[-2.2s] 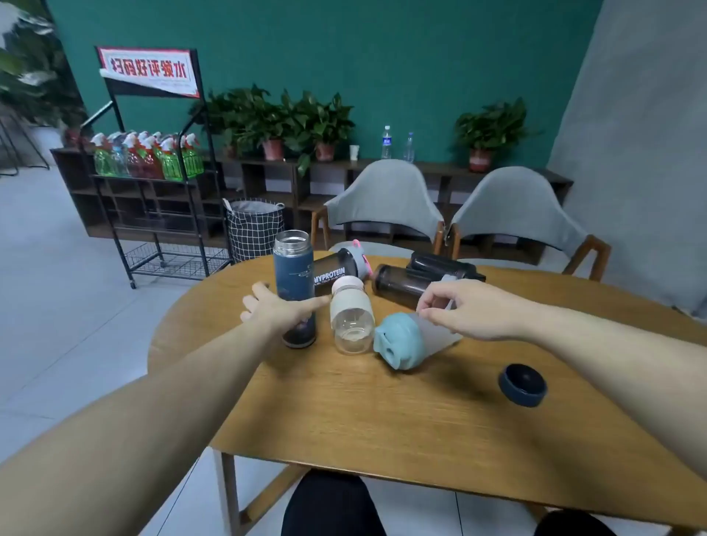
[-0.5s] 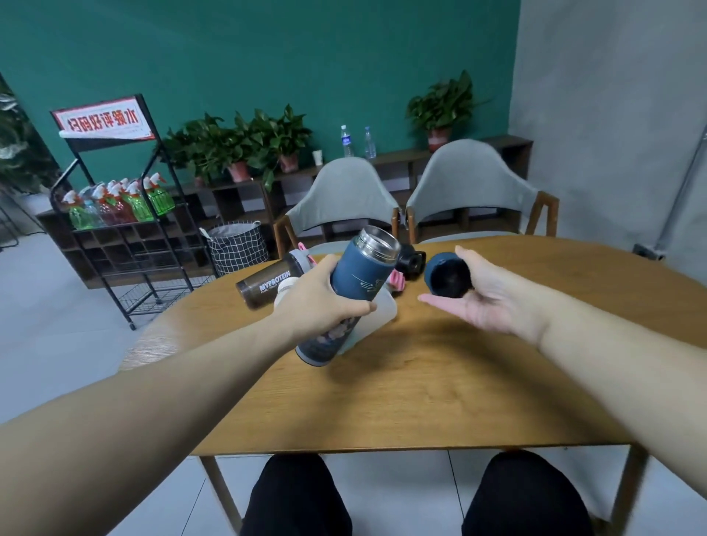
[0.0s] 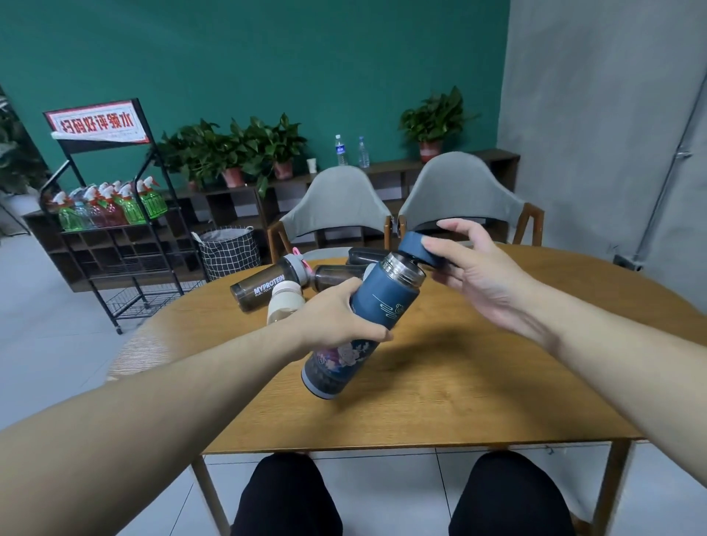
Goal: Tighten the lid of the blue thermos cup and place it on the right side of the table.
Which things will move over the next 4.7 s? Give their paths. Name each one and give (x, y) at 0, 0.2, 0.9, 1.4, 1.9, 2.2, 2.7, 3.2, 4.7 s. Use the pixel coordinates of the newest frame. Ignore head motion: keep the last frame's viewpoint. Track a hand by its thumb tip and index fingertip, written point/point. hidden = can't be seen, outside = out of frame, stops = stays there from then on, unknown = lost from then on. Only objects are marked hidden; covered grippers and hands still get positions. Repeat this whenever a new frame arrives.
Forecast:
blue floral thermos: (362, 327) (355, 329) (351, 322) (365, 317) (367, 312) (364, 312) (365, 309) (368, 308) (398, 292)
blue thermos lid: (422, 250) (438, 255) (412, 289) (423, 302) (423, 295) (419, 301) (421, 299) (420, 297) (454, 265)
left hand: (392, 334)/(377, 296) (383, 338)/(370, 299) (371, 339)/(368, 292) (384, 341)/(381, 292) (387, 337)/(384, 289) (380, 335)/(379, 291) (380, 330)/(381, 283) (383, 329)/(385, 277) (416, 314)/(409, 259)
right hand: (423, 243)/(434, 227) (421, 272)/(446, 223) (414, 319)/(402, 264) (406, 266)/(408, 275) (418, 303)/(408, 277) (416, 278)/(414, 276) (412, 286)/(415, 283) (415, 312)/(412, 277) (440, 259)/(441, 250)

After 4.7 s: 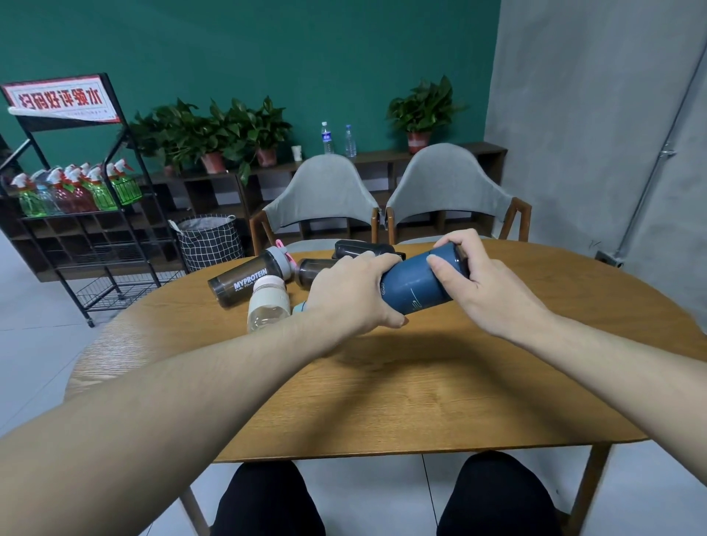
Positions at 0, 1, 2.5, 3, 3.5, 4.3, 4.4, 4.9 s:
blue floral thermos: (389, 292) (430, 293) (550, 280) (592, 242) (588, 231) stops
blue thermos lid: (452, 266) (459, 232) (572, 220) (606, 193) (604, 184) stops
frosted shaker with mint lid: (299, 308) (299, 308) hidden hidden (528, 234) (532, 234) (534, 232) (533, 242)
left hand: (407, 315)/(401, 256) (379, 284)/(355, 255) unknown
right hand: (436, 258)/(436, 248) (427, 255)/(447, 243) (534, 250)/(567, 231) (577, 221)/(608, 206) (578, 212)/(600, 198) (583, 217)/(620, 191) (586, 219)/(628, 193) (525, 262)/(552, 240)

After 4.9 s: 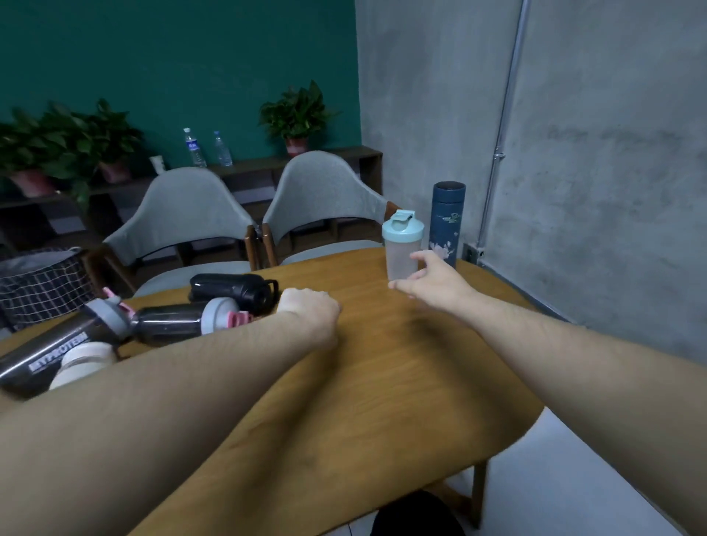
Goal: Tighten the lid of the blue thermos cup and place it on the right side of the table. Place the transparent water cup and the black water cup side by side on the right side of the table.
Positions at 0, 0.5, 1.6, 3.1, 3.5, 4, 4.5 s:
clear bottle with white sleeve: (83, 367) (83, 367) (70, 407) (191, 388) (255, 361) (354, 302) (412, 284)
dark shaker with grey and pink lid: (190, 320) (190, 320) (183, 327) (325, 388) (356, 367) (436, 299) (469, 275)
left hand: (331, 331)/(334, 313) (217, 369)/(199, 336) (96, 379)/(85, 396) (216, 373)/(190, 363) (280, 351)/(251, 329) (379, 300)/(343, 274) (435, 288)/(398, 251)
right hand: (384, 285)/(409, 255) (270, 327)/(292, 287) (172, 349)/(176, 301) (279, 360)/(330, 299) (319, 342)/(361, 277) (410, 284)/(442, 213) (455, 267)/(483, 216)

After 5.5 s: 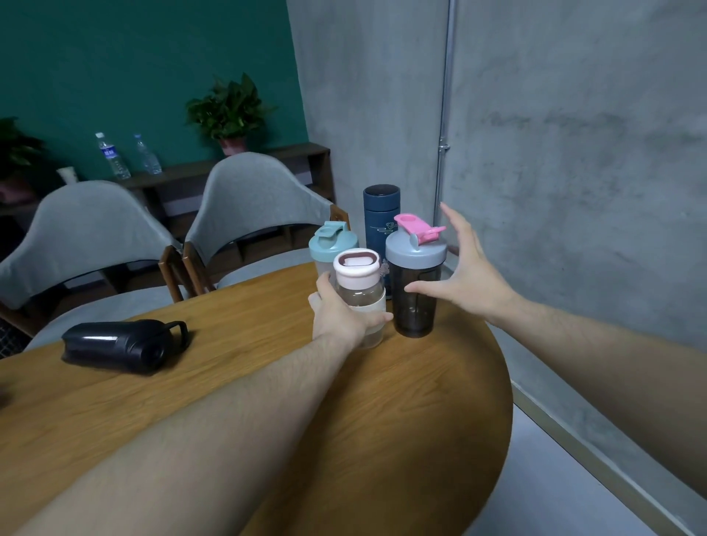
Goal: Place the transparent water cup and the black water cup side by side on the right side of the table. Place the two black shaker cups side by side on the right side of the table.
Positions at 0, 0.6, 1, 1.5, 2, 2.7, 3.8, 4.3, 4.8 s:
dark shaker with grey and pink lid: outside outside outside outside outside (90, 397) (281, 336) (383, 335) (384, 338)
all-black shaker cup: (122, 345) (122, 345) (122, 345) (100, 344) (117, 353) (132, 386) (334, 318) (450, 310) (464, 317)
left hand: (393, 313)/(332, 270) (198, 356)/(186, 341) (29, 436)/(9, 425) outside outside outside/(43, 385) (239, 326)/(288, 335) (417, 343)/(377, 293) (423, 362)/(369, 296)
right hand: (408, 288)/(440, 206) (231, 340)/(240, 258) (108, 393)/(110, 343) (67, 367)/(82, 322) (91, 389)/(99, 330) (154, 420)/(62, 404) (343, 369)/(304, 349) (435, 373)/(499, 277) (458, 374)/(502, 287)

